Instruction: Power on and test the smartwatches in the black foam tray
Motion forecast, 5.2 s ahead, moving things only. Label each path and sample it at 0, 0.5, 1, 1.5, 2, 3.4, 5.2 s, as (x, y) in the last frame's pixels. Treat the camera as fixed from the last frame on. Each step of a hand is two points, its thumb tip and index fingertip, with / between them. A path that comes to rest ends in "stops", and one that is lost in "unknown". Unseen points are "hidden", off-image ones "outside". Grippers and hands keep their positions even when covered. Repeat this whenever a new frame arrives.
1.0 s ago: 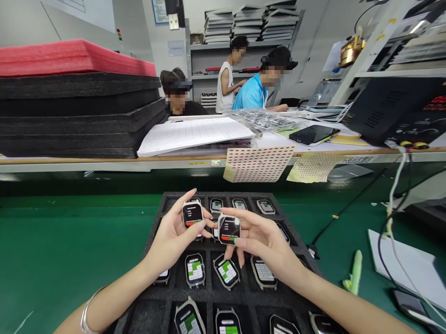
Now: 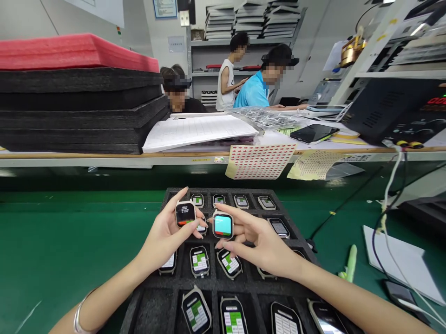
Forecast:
silver smartwatch body: (223, 225) (175, 193) (177, 200) stops
silver smartwatch body: (185, 214) (165, 220) (173, 222) hidden hidden (179, 225) (179, 225)
silver smartwatch body: (201, 227) (201, 227) (201, 227) (198, 227) (195, 225) (216, 229) hidden
silver smartwatch body: (220, 225) (220, 225) (220, 225) (221, 227) (229, 220) (255, 225) hidden
left hand: (200, 219)/(188, 187) (175, 232)/(168, 193) (179, 231)/(182, 214) (199, 232)/(197, 224) (193, 230)/(202, 221) (220, 223)/(224, 206) unknown
right hand: (222, 240)/(215, 202) (175, 202)/(172, 187) (215, 218)/(212, 212) (225, 234)/(218, 220) (232, 232)/(223, 216) (258, 215)/(245, 209) unknown

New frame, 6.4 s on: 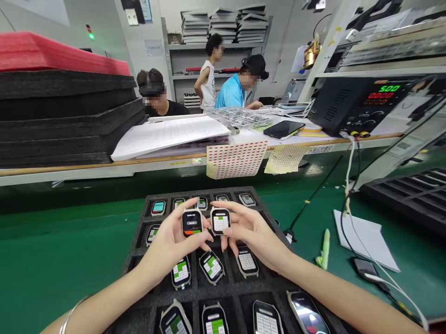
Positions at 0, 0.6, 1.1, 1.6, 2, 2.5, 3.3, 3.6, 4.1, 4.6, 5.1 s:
silver smartwatch body: (192, 223) (186, 223) (186, 225) (184, 223) (186, 224) (186, 226) (176, 230) stops
silver smartwatch body: (220, 221) (220, 221) (223, 223) (218, 227) (218, 228) (203, 226) hidden hidden (209, 229) stops
silver smartwatch body: (234, 225) (234, 225) (234, 225) (234, 225) (234, 225) (234, 225) (234, 225) (232, 227) (219, 209) (193, 210) (198, 220)
silver smartwatch body: (259, 221) (259, 221) (259, 221) (259, 221) (259, 221) (259, 221) (252, 225) (249, 225) (244, 213) (230, 209) (233, 216)
left hand: (208, 227)/(201, 195) (193, 225)/(192, 195) (200, 231)/(192, 195) (194, 228)/(186, 191) (199, 231)/(185, 191) (195, 236)/(180, 193) (236, 234)/(231, 223) (235, 235)/(233, 224) (232, 218)/(227, 209) (210, 219)/(208, 202) (211, 238)/(213, 203)
right hand: (222, 229)/(211, 203) (223, 225)/(213, 199) (225, 219)/(214, 204) (220, 239)/(210, 205) (217, 250)/(208, 208) (203, 235)/(196, 217) (265, 232)/(254, 215) (262, 235)/(256, 220) (274, 232)/(249, 201) (239, 228)/(235, 195) (241, 207)/(234, 202)

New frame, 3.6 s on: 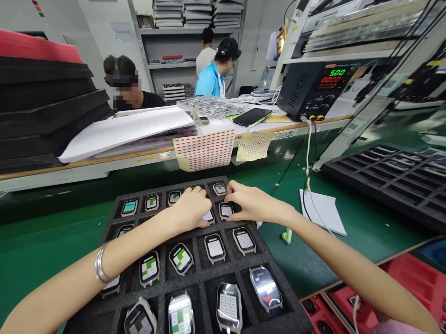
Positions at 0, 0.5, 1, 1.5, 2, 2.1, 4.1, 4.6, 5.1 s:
silver smartwatch body: (208, 214) (192, 200) (157, 203) (164, 212) (161, 213) (160, 212) hidden hidden outside
silver smartwatch body: (226, 211) (220, 201) (189, 196) (190, 201) (183, 205) (183, 204) hidden hidden (126, 212)
left hand: (206, 222)/(204, 211) (198, 206)/(195, 198) (169, 211)/(168, 194) (172, 229)/(176, 194) (168, 204)/(175, 193) (165, 203)/(173, 191) unknown
right hand: (231, 218)/(226, 205) (229, 215)/(212, 188) (195, 215)/(194, 184) (199, 195)/(195, 191) stops

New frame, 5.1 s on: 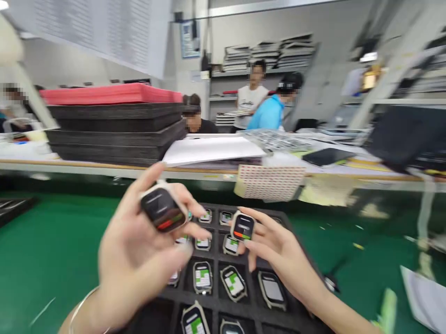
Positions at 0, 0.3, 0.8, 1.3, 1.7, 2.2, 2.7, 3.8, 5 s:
silver smartwatch body: (164, 208) (223, 221) (221, 227) (224, 232) (222, 230) (223, 233) (224, 233) (263, 263) (265, 264)
silver smartwatch body: (243, 226) (259, 233) (256, 233) (258, 238) (256, 237) (262, 243) (258, 241) (314, 278) (313, 279)
silver smartwatch body: (312, 306) (312, 306) (312, 306) (312, 306) (312, 306) (312, 306) (312, 306) (312, 306) (309, 321)
left hand: (203, 221)/(183, 177) (235, 228)/(226, 197) (232, 235)/(226, 204) (231, 233)/(230, 206) (234, 244)/(227, 204) (231, 235)/(231, 211) (236, 245)/(229, 206) (265, 267)/(261, 251) unknown
right hand: (245, 240)/(241, 210) (255, 244)/(249, 213) (255, 242)/(249, 216) (256, 238)/(249, 221) (253, 246)/(249, 216) (261, 240)/(250, 226) (253, 251)/(248, 221) (302, 290)/(293, 258) (319, 333)/(296, 300)

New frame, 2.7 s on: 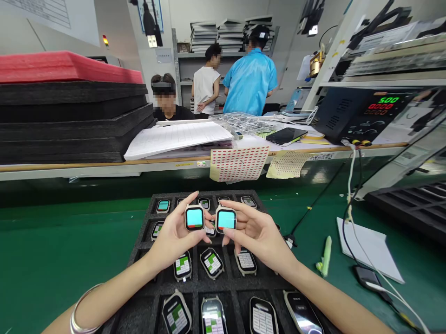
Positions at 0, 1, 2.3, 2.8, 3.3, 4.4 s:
silver smartwatch body: (194, 218) (234, 235) (235, 231) stops
silver smartwatch body: (226, 220) (263, 236) stops
silver smartwatch body: (245, 261) (245, 261) hidden hidden (230, 232) (208, 212)
silver smartwatch body: (277, 264) (277, 264) (275, 273) (274, 261) (260, 218) (239, 213)
left hand: (209, 227)/(201, 190) (239, 239)/(236, 226) unknown
right hand: (225, 229)/(220, 201) (268, 251)/(261, 226) (282, 281)/(264, 259) (281, 280)/(270, 253) (269, 247)/(247, 194) (241, 203)/(230, 197)

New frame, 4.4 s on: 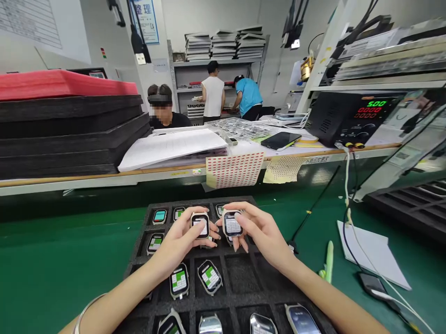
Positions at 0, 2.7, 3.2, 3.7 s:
silver smartwatch body: (200, 225) hidden hidden (175, 229)
silver smartwatch body: (233, 224) hidden (274, 241) (228, 225)

